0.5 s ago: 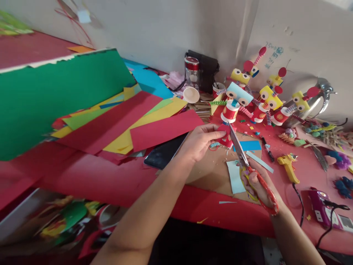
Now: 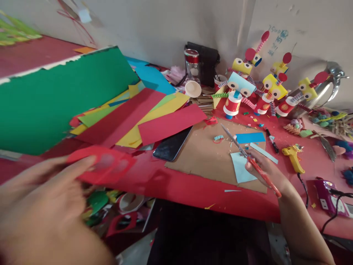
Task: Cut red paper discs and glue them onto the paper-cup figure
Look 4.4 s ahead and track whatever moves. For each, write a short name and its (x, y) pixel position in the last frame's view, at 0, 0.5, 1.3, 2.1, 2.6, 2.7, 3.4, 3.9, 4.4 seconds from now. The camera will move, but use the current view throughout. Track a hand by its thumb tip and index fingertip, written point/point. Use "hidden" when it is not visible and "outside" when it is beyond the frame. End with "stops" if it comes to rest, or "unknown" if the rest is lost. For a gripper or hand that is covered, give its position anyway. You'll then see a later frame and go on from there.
scissors with red and yellow handles: (252, 160) (272, 157) (274, 157) (276, 158) (276, 158) (276, 158) (276, 158) (276, 158) (273, 159)
red paper disc: hidden (168, 153) (226, 134) (235, 146) (235, 144) (234, 144) (233, 141) (235, 144) (230, 142)
right hand: (241, 165)/(239, 159) (265, 157)/(269, 150) (265, 154)/(262, 149) (237, 144)/(238, 144) (237, 145)/(237, 143) (237, 145)/(237, 143) (236, 145)/(236, 143) (234, 146)/(234, 150) (268, 165)/(269, 158)

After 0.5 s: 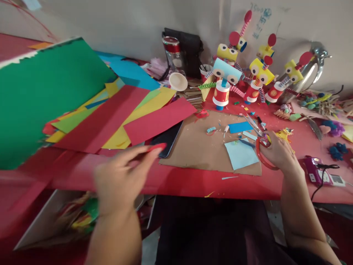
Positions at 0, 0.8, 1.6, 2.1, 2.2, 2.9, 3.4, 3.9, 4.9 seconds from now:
scissors with red and yellow handles: (263, 141) (264, 141) (267, 141) (267, 141) (267, 141) (267, 141) (267, 141) (265, 143) (239, 139)
red paper disc: (158, 148) (217, 124) (227, 134) (227, 133) (226, 133) (224, 130) (226, 132) (222, 131) (213, 120)
left hand: (166, 146)/(164, 145) (216, 128)/(216, 124) (228, 135)/(225, 134) (228, 130)/(223, 133) (225, 128)/(221, 132) (223, 134)/(220, 135) (226, 130)/(224, 132) (224, 131)/(219, 132) (214, 119)/(209, 122)
right hand: (257, 143)/(260, 135) (257, 139)/(254, 135) (229, 132)/(230, 132) (228, 133)/(229, 132) (228, 133)/(229, 132) (227, 133)/(228, 132) (225, 134)/(227, 139) (260, 150)/(261, 144) (243, 157)/(238, 137)

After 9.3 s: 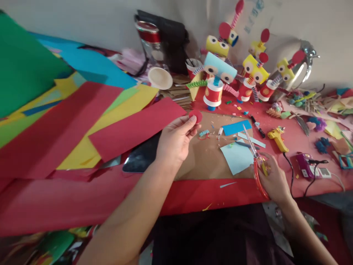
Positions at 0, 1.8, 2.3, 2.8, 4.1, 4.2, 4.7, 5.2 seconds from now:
scissors with red and yellow handles: (258, 158) (273, 153) stops
red paper disc: (195, 117) (201, 128) (212, 145) stops
small blue folded paper spring: (204, 133) (204, 133) (204, 133) (207, 128) (211, 124) (213, 125) (211, 129) (213, 130)
yellow hot glue gun: (277, 137) (277, 137) (277, 137) (277, 137) (303, 128) (306, 127) (254, 134) (249, 136)
left hand: (198, 117)/(192, 119) (201, 128)/(201, 119) (199, 127)/(203, 126) (205, 131)/(206, 129) (215, 128)/(211, 126) (217, 129)/(212, 126) (215, 133)/(214, 128) (217, 134)/(214, 129)

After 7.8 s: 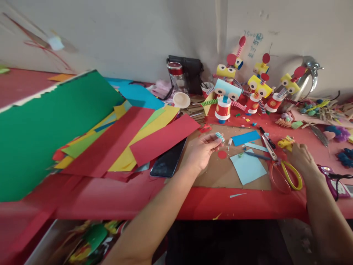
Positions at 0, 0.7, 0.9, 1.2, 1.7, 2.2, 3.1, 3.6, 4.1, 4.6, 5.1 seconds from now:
small blue folded paper spring: (220, 137) (239, 135) (270, 90) (242, 66) (225, 69) (222, 71) (216, 74) (216, 74) (217, 74) (222, 72) (224, 72)
left hand: (224, 140)/(219, 139) (238, 143)/(235, 134) (216, 108)/(212, 101) (226, 92)/(218, 72) (226, 89)/(225, 76) (223, 88)/(220, 76) (222, 89)/(217, 78) stops
right hand: (286, 148)/(289, 147) (246, 134)/(246, 133) (269, 95)/(267, 93) (244, 71)/(244, 68) (230, 73)/(228, 68) (227, 74)/(224, 69) (225, 76)/(220, 72) (226, 77)/(219, 75) (225, 77)/(220, 75) (225, 76)/(220, 73) (229, 79)/(220, 71)

